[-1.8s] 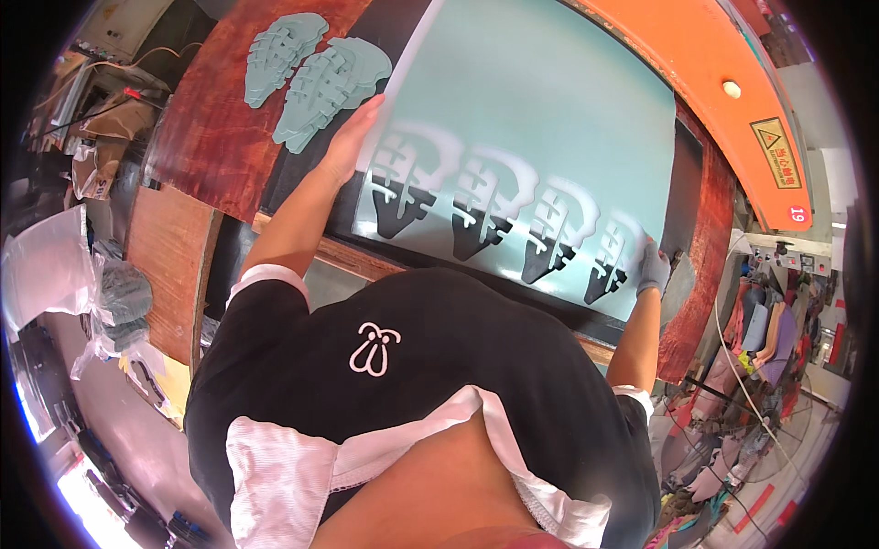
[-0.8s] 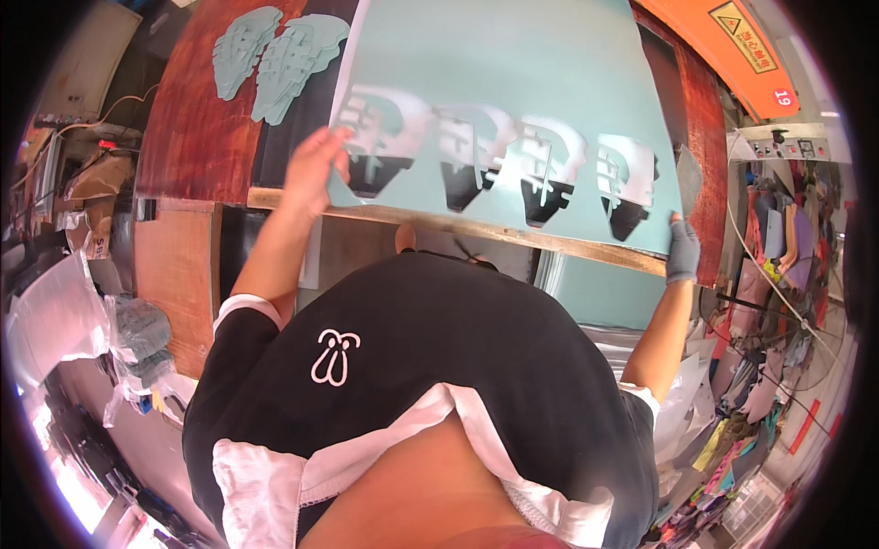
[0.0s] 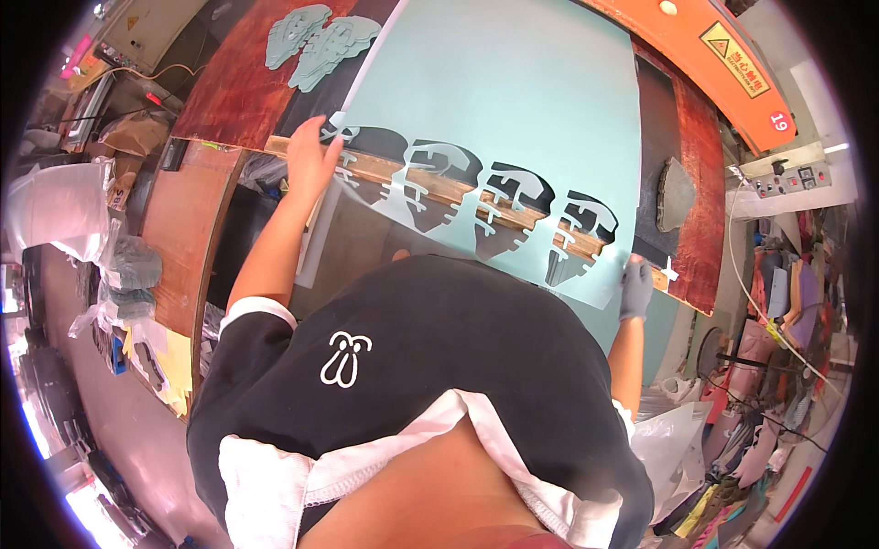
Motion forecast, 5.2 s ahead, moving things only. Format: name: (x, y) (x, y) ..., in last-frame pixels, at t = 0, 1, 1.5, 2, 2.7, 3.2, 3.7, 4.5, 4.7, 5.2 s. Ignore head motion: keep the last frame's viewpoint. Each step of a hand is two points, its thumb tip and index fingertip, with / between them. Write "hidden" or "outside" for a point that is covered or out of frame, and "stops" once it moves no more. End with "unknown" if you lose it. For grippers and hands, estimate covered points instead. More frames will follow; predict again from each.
large teal sheet with cutouts: (494, 110) (489, 109) (497, 107) (508, 98) (498, 91) (492, 84) (487, 89) (485, 71) (480, 75) (478, 80)
gray metal cutting die: (674, 195) (674, 195) (674, 195) (674, 195) (676, 202) (677, 201) (679, 203) (430, 45) (421, 61) (421, 64)
left hand: (338, 136)/(319, 118) (353, 107)/(361, 118) (374, 93)/(373, 66) (435, 120)/(440, 94) (343, 121)/(346, 109) (343, 109)/(350, 114) (341, 127)/(342, 127) (364, 125)/(370, 111) (364, 124)/(371, 111) (392, 43)/(394, 29)
right hand: (630, 258)/(624, 261) (636, 188)/(636, 202) (630, 190)/(642, 201) (625, 185)/(638, 196) (662, 198)/(690, 201) (664, 193)/(687, 197) (672, 191)/(686, 191) (409, 44)/(449, 27) (402, 66)/(443, 50) (421, 115)/(446, 71)

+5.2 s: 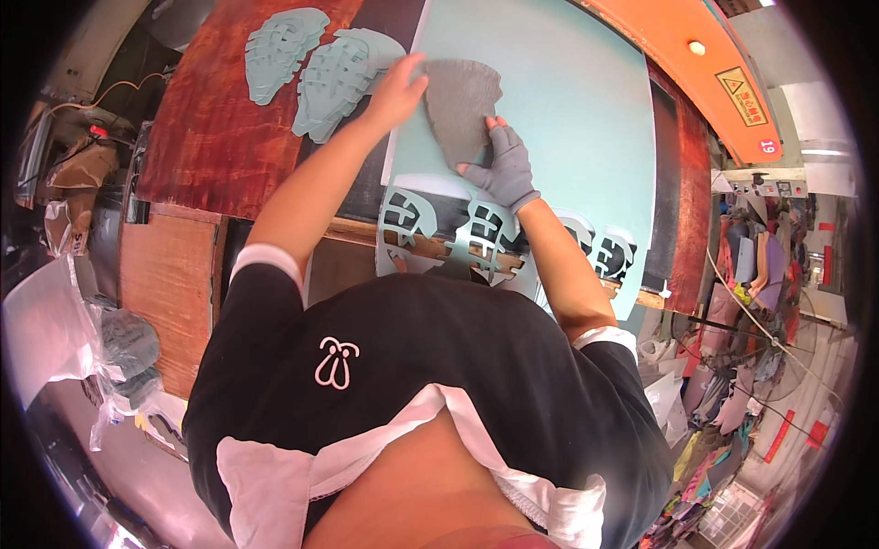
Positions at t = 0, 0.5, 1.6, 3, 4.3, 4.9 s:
large teal sheet with cutouts: (529, 140) (529, 140) (527, 138) (532, 225) (481, 300) (460, 395)
gray metal cutting die: (461, 110) (449, 120) (417, 121) (417, 121) (417, 121) (409, 184)
red wooden sliding table with black mat: (453, 130) (453, 130) (456, 129) (508, 223) (426, 307) (397, 427)
left hand: (425, 77)/(423, 56) (415, 61)/(426, 57) (375, 220)/(370, 222) (342, 176)/(336, 186) (361, 326)/(348, 342) (368, 382)/(358, 371)
right hand: (461, 169)/(489, 118) (457, 183)/(480, 134) (607, 275)/(611, 278) (644, 234)/(641, 228) (606, 323)/(606, 325) (374, 330)/(403, 290)

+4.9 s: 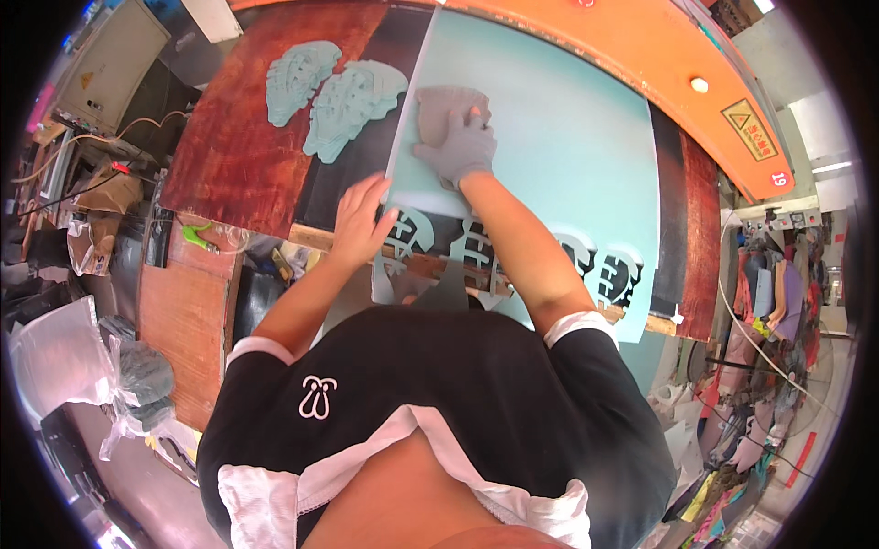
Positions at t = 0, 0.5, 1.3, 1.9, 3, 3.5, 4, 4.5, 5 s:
large teal sheet with cutouts: (529, 148) (529, 148) (529, 148) (552, 153) (575, 88) (567, 75) (555, 46) (562, 36) (570, 33)
gray metal cutting die: (450, 126) (494, 131) (516, 159) (544, 17) stops
red wooden sliding table with black mat: (460, 137) (460, 137) (460, 137) (501, 122) (565, 88) (551, 78) (528, 31) (519, 13) (519, 18)
left hand: (396, 215)/(389, 191) (411, 235)/(412, 210) (403, 242)/(400, 214) (378, 212)/(367, 218) (410, 45)/(398, 51) (419, 42)/(402, 48) (436, 33)/(427, 36) (444, 26)/(436, 26) (522, 43)/(522, 29)
right hand: (419, 152)/(457, 116) (482, 130)/(497, 117) (520, 177)/(547, 156) (602, 261)/(609, 259) (646, 138)/(642, 147) (649, 136)/(644, 148) (662, 151)/(660, 165) (667, 129)/(669, 138) (524, 18)/(547, 19)

